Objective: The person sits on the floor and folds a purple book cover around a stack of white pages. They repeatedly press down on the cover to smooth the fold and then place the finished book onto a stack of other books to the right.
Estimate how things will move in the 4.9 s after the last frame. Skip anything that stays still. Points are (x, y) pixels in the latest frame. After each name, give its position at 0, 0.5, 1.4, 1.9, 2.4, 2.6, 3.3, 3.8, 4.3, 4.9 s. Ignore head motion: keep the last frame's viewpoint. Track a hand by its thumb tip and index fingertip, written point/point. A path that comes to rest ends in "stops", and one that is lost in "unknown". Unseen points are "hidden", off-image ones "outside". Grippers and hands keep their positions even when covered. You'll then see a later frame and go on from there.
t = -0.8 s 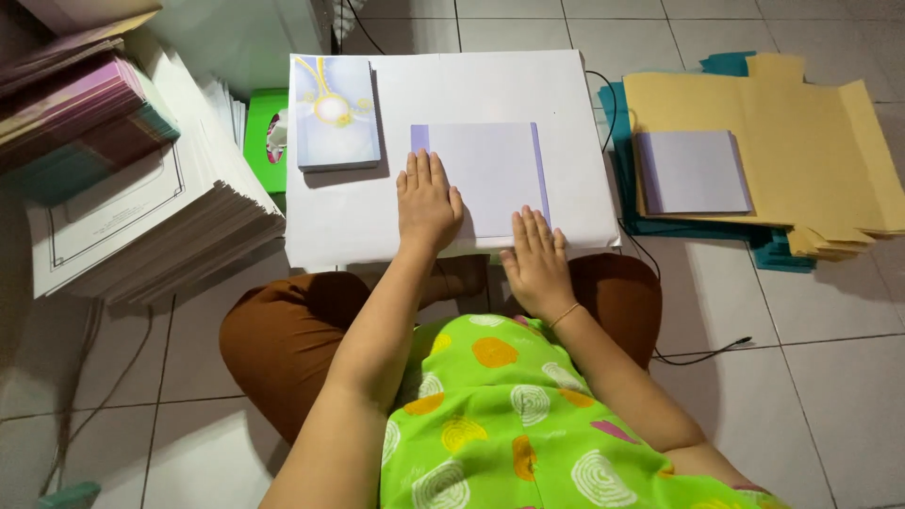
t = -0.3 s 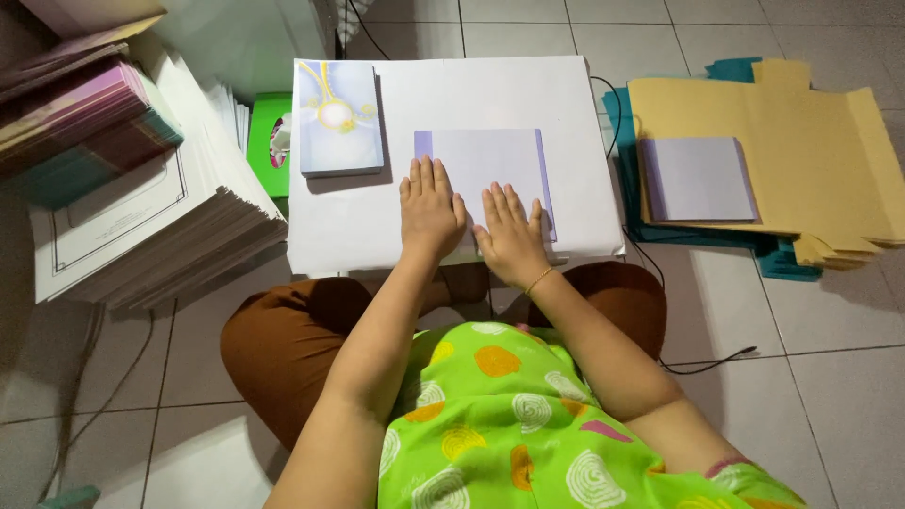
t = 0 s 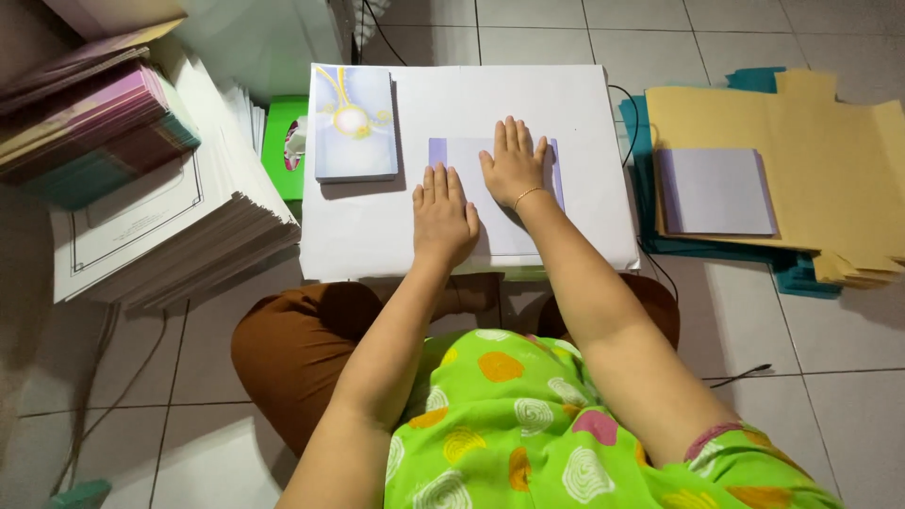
left hand: (472, 208)/(452, 173) (470, 206)/(452, 172) (523, 162)/(507, 129) (458, 234)/(440, 196) (518, 188)/(505, 152) (520, 160)/(505, 126) (456, 248)/(441, 209) (520, 168)/(510, 132) (499, 255)/(491, 216) (515, 229)/(501, 190)
right hand: (480, 152)/(499, 126) (519, 221)/(532, 187) (535, 211)/(546, 175) stops

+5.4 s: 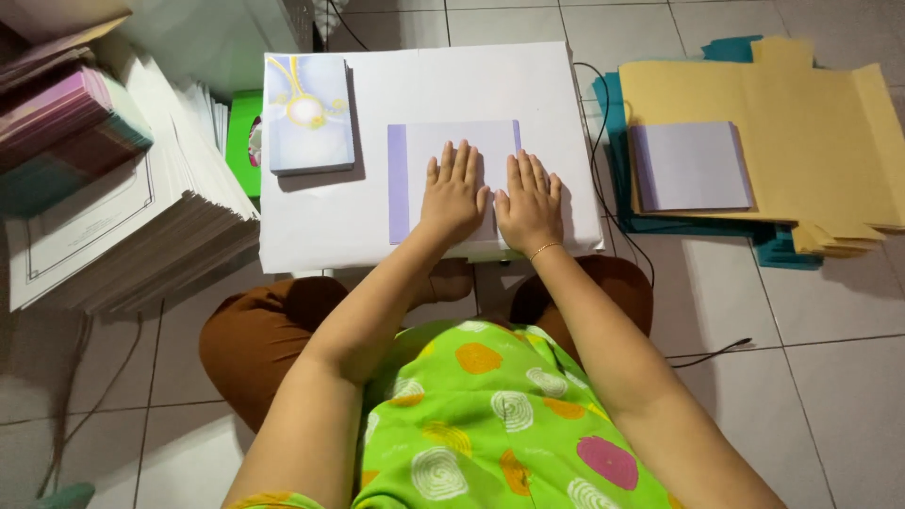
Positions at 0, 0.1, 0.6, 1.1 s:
left hand: (487, 188)/(474, 151) (480, 218)/(470, 181) (449, 231)/(431, 194) (479, 141)/(462, 109)

